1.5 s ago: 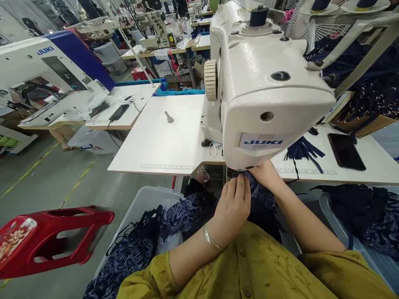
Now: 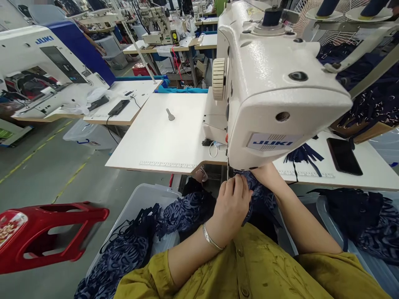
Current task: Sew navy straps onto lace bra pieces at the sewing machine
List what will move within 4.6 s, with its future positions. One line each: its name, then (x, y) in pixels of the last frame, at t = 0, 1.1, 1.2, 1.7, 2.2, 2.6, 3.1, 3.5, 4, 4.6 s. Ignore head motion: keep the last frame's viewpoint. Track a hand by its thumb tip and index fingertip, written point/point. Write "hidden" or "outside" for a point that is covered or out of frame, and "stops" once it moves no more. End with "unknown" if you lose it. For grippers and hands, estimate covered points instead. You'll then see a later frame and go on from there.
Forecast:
navy lace bra piece: (259, 198) (260, 198) (260, 198) (256, 198) (229, 198) (233, 194) (240, 208) (229, 206) (241, 200) (250, 212)
left hand: (249, 192)/(244, 176) (251, 190)/(248, 174) (251, 190)/(248, 174) (244, 191)/(241, 177) (196, 201)/(189, 211) (171, 190)/(164, 190) (167, 208)/(160, 207) (159, 193)/(155, 195) (175, 191)/(171, 189) (247, 204)/(249, 201)
right hand: (243, 162)/(240, 153) (246, 161)/(243, 153) (246, 161)/(243, 153) (243, 159)/(238, 153) (258, 149)/(252, 152) (306, 152)/(310, 152) unknown

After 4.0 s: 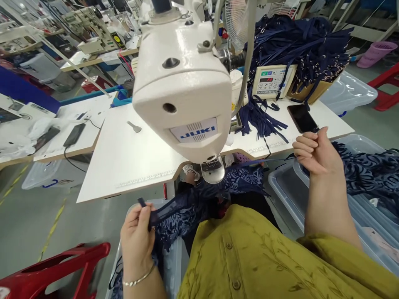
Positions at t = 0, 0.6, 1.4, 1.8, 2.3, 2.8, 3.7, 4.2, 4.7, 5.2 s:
navy lace bra piece: (215, 191) (226, 199) (228, 188) (228, 187) (235, 191) (233, 189) (232, 201) (228, 200) (226, 193) (229, 185)
left hand: (150, 206)/(149, 205) (220, 193)/(224, 189) (217, 195)/(222, 192) (224, 201)/(228, 204) (216, 206)/(212, 208) (212, 193)/(203, 196) (223, 193)/(222, 199) (225, 190)/(217, 191) (215, 192)/(220, 180) (218, 184)/(221, 171)
right hand: (316, 124)/(313, 141) (238, 183)/(228, 181) (227, 193)/(224, 197) (229, 189)/(227, 190) (255, 157)/(247, 156) (254, 145)/(246, 151) (228, 191)/(229, 191) (225, 184)/(224, 179) (217, 172)/(219, 169) (216, 155)/(216, 155)

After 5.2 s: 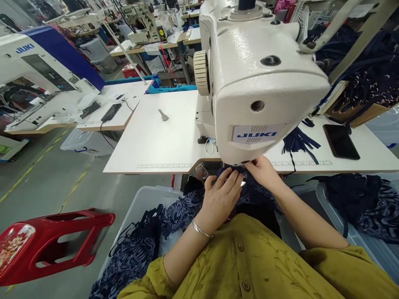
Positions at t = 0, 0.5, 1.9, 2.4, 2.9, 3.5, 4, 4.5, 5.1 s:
navy lace bra piece: (251, 193) (251, 192) (248, 199) (240, 212) (217, 218) (249, 206) (248, 204) (249, 205) (240, 200)
left hand: (238, 188)/(245, 176) (241, 185)/(242, 172) (244, 193)/(238, 175) (244, 193)/(240, 176) (174, 201)/(178, 203) (239, 199)/(236, 200) (242, 204)/(235, 200) (249, 208)/(240, 194) (232, 185)/(238, 177)

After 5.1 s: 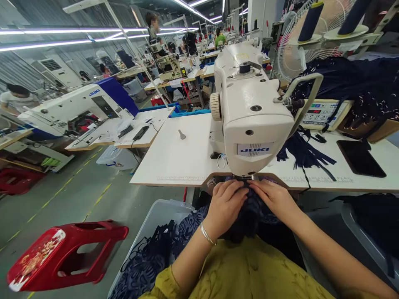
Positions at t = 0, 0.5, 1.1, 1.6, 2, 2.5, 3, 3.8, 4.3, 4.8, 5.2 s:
navy lace bra piece: (251, 209) (260, 203) (259, 201) (258, 200) (258, 203) (259, 201) (261, 203) (260, 203) (256, 206) (255, 205) (273, 208)
left hand: (243, 194)/(248, 187) (243, 194)/(251, 186) (243, 192)/(248, 182) (243, 191)/(248, 181) (241, 192)/(245, 181) (246, 193)/(249, 182) (244, 201)/(255, 188) (246, 199)/(251, 182) (246, 199)/(247, 182) (246, 201)/(247, 183) (276, 235)/(257, 198)
right hand: (253, 187)/(246, 182) (254, 175)/(256, 176) (254, 174)/(255, 175) (253, 175)/(256, 177) (250, 174)/(260, 181) (252, 173)/(253, 173) (253, 177)/(254, 176) (253, 173)/(253, 169) (252, 171)/(253, 170) (249, 194)/(244, 194) (287, 184)/(285, 178)

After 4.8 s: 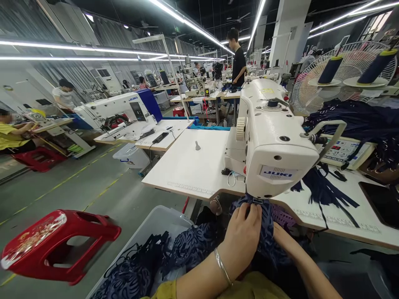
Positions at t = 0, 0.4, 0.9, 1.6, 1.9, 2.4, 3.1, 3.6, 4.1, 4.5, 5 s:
navy lace bra piece: (265, 233) (286, 240) (284, 260) (284, 243) (284, 240) (267, 239) (266, 239) (262, 239) (262, 238) (266, 238) (265, 236)
navy strap: hidden hidden hidden (342, 201) (362, 226) (288, 201) (284, 199) (276, 203) stops
left hand: (257, 225)/(260, 206) (288, 272)/(270, 225) (271, 224)/(272, 225) (270, 221)/(262, 207) (267, 221)/(270, 214) (259, 223)/(266, 216) (259, 223)/(267, 218) (258, 226)/(264, 220) (256, 222)/(264, 218) (257, 223)/(267, 218) (257, 223)/(269, 219)
right hand: (259, 220)/(253, 218) (304, 217)/(301, 210) (286, 240)/(275, 226) (344, 209)/(344, 208) (356, 216)/(350, 220) (286, 199)/(283, 199) (271, 203)/(269, 201) (265, 206)/(266, 203) stops

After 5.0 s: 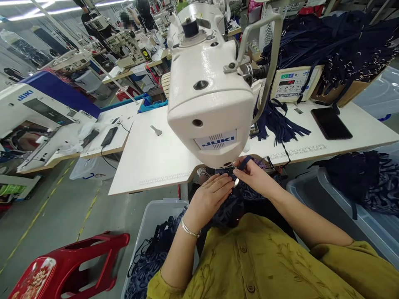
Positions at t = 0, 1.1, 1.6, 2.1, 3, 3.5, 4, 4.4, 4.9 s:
navy lace bra piece: (237, 201) (245, 192) (244, 194) (244, 199) (246, 194) (246, 199) (244, 209) (248, 212) (254, 203)
left hand: (229, 192)/(238, 183) (235, 183)/(233, 171) (236, 184)/(232, 173) (237, 189)/(230, 174) (237, 186)/(233, 171) (238, 187)/(232, 172) (237, 189)/(233, 174) (247, 200)/(238, 180) (249, 211)/(244, 205)
right hand: (234, 171)/(234, 167) (225, 155)/(221, 149) (226, 157)/(221, 147) (223, 158)/(220, 148) (228, 157)/(224, 155) (229, 158)/(226, 155) (239, 185)/(243, 189) (245, 193)/(243, 195) (254, 180)/(251, 183)

